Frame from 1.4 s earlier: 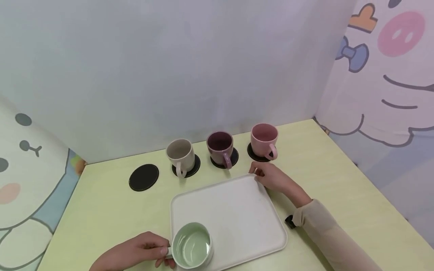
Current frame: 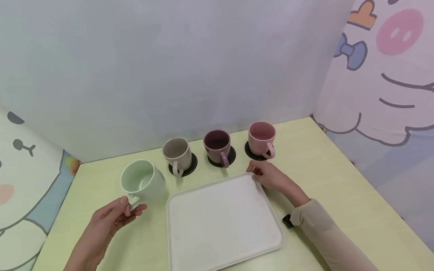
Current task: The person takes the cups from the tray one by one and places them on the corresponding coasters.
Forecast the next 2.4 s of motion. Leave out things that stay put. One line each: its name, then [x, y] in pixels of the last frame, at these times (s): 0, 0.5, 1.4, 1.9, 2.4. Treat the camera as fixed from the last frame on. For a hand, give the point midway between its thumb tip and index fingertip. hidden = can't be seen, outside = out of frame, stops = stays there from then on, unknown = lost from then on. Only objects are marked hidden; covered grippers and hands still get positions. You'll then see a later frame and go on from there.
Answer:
light green cup: [142, 182] [132, 171] [129, 167] stops
left hand: [124, 212] [123, 196] [122, 188] stops

